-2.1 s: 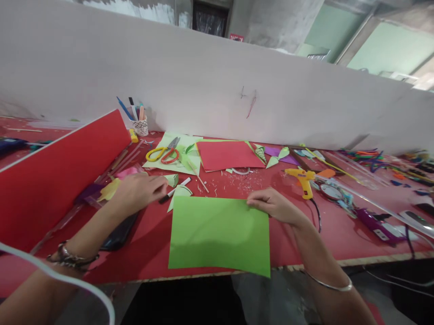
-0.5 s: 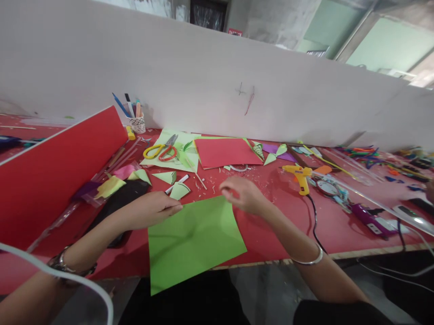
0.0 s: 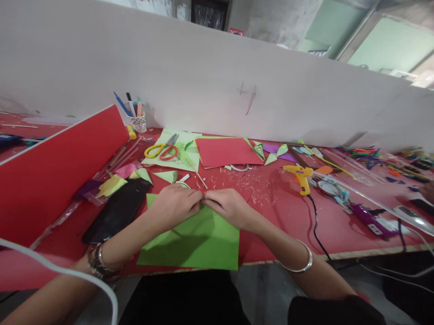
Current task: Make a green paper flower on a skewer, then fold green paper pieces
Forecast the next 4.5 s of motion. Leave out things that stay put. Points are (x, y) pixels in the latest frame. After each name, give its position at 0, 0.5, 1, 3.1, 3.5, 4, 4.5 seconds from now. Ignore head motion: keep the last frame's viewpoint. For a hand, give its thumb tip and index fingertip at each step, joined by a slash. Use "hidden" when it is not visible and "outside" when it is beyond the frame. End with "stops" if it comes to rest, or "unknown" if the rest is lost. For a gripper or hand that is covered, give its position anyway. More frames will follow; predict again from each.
green paper sheet: (193, 237) (218, 226) (215, 232) (212, 212) (201, 194) (209, 208) (212, 214)
left hand: (197, 201)/(193, 205) (160, 181)/(157, 187) (198, 202)/(185, 213) (180, 203)/(181, 208) (188, 197)/(191, 200) (209, 208)/(211, 205) (206, 213)/(212, 208)
right hand: (202, 202)/(208, 209) (229, 196)/(231, 204) (215, 198)/(217, 203) (234, 186)/(238, 196) (225, 204)/(230, 175) (210, 229)/(206, 192) (213, 231)/(205, 200)

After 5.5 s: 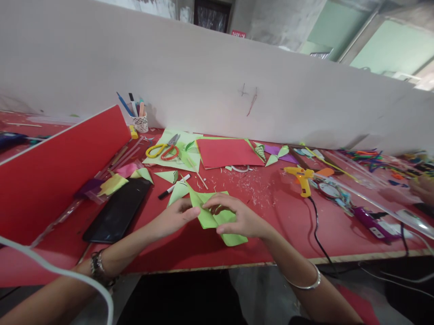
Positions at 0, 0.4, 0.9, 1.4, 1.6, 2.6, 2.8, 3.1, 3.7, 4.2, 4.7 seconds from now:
green paper sheet: (214, 217) (214, 216) (213, 218) (211, 198) (212, 186) (203, 236) (203, 237) (204, 240) (213, 205) (206, 207) (207, 206)
left hand: (203, 208)/(209, 215) (208, 210)/(216, 208) (204, 215)/(211, 211) (184, 219)/(193, 216) (172, 201)/(175, 202) (174, 225)/(190, 213) (167, 223)/(190, 216) (169, 232)/(187, 230) (176, 221)/(173, 225) (177, 222)/(171, 200) (198, 234)/(205, 216)
right hand: (214, 235)/(205, 210) (212, 227)/(207, 207) (214, 224)/(208, 210) (241, 195)/(234, 192) (270, 184)/(262, 179) (245, 288)/(229, 232) (246, 287)/(229, 234) (250, 269)/(230, 235) (235, 229)/(236, 227) (238, 223)/(241, 209) (237, 222)/(231, 216)

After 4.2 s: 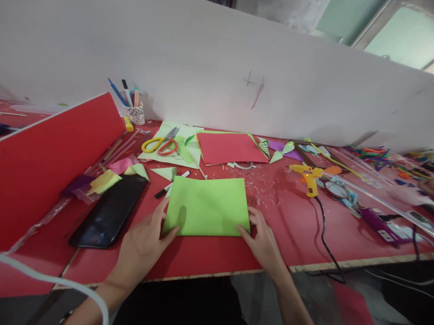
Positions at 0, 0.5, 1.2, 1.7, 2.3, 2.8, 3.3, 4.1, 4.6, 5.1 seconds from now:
green paper sheet: (207, 208) (208, 206) (205, 205) (206, 205) (207, 206) (205, 206) (205, 206) (206, 209) (224, 207) (216, 213)
left hand: (175, 224)/(168, 200) (198, 236)/(205, 217) (209, 272)/(219, 232) (193, 272)/(205, 231) (182, 270)/(196, 233) (152, 259)/(165, 238) (170, 240)/(164, 228) (169, 225)/(182, 222) (209, 236)/(201, 237) (192, 229)/(200, 218)
right hand: (241, 225)/(245, 209) (240, 224)/(233, 217) (239, 222)/(229, 213) (241, 221)/(230, 212) (213, 258)/(204, 233) (247, 248)/(237, 235) (245, 234)/(248, 233) (255, 216)/(245, 211) (215, 234)/(212, 235) (243, 211)/(239, 217)

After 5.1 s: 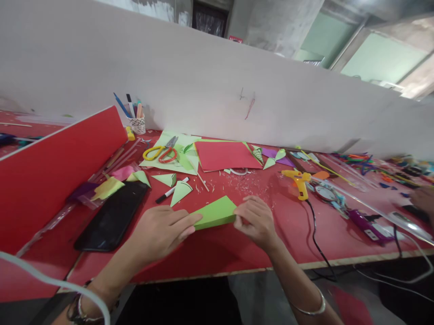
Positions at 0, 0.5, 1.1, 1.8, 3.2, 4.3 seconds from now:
green paper sheet: (214, 214) (215, 206) (212, 223) (228, 201) (218, 259) (208, 222)
left hand: (193, 227)/(199, 218) (176, 214)/(186, 204) (195, 211)/(201, 207) (175, 195)/(187, 192) (213, 218)/(205, 221) (193, 177)/(193, 167)
right hand: (238, 212)/(235, 218) (266, 193)/(260, 193) (215, 217)/(220, 221) (259, 183)/(258, 195) (207, 233)/(208, 225) (260, 190)/(259, 194)

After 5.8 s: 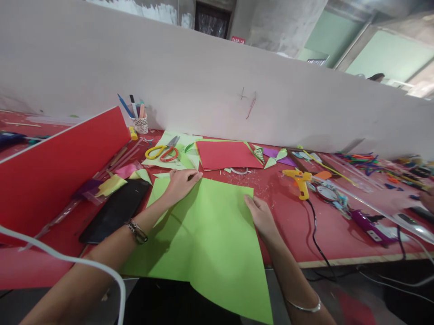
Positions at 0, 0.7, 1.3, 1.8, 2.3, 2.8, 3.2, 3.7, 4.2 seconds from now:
green paper sheet: (200, 237) (200, 235) (204, 234) (203, 226) (208, 216) (210, 203) (205, 203) (203, 205) (194, 220)
left hand: (203, 174)/(195, 184) (201, 174)/(190, 183) (182, 177)/(174, 184) (176, 175)/(172, 180) (164, 174)/(165, 175) (165, 173)/(166, 175) (157, 171)/(159, 173) (155, 170)/(159, 173) (161, 174)/(163, 182)
right hand: (243, 196)/(240, 205) (245, 198)/(243, 208) (257, 196)/(260, 207) (254, 197)/(253, 207) (259, 201)/(256, 208) (264, 196)/(257, 203) (259, 197)/(256, 206) (257, 201)/(255, 211) (251, 202)/(250, 214)

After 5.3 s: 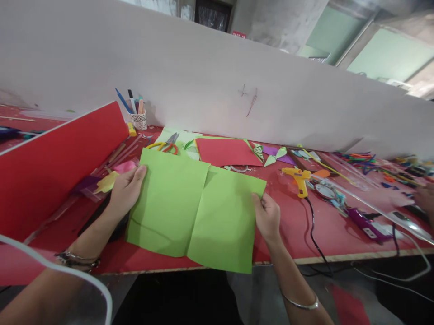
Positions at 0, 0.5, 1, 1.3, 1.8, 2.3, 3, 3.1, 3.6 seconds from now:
green paper sheet: (197, 210) (148, 187) (149, 191) (157, 185) (168, 190) (210, 179) (200, 203) (193, 205) (184, 209)
green paper half sheet: hidden (249, 204) (268, 143) (240, 138) (230, 153) (229, 153) stops
left hand: (148, 169)/(146, 182) (117, 163)/(119, 176) (130, 166)/(130, 176) (127, 168)/(134, 175) (142, 164)/(149, 163) (172, 168)/(182, 170) (181, 181)/(184, 185) (179, 179)/(183, 182) (182, 183)/(184, 189)
right hand: (252, 195)/(252, 204) (278, 192)/(275, 198) (290, 144)/(284, 138) (233, 153)/(225, 144) (221, 158)/(216, 158) (229, 181)/(229, 192) (222, 218)/(220, 196) (214, 225)/(204, 201) (191, 243)/(204, 202)

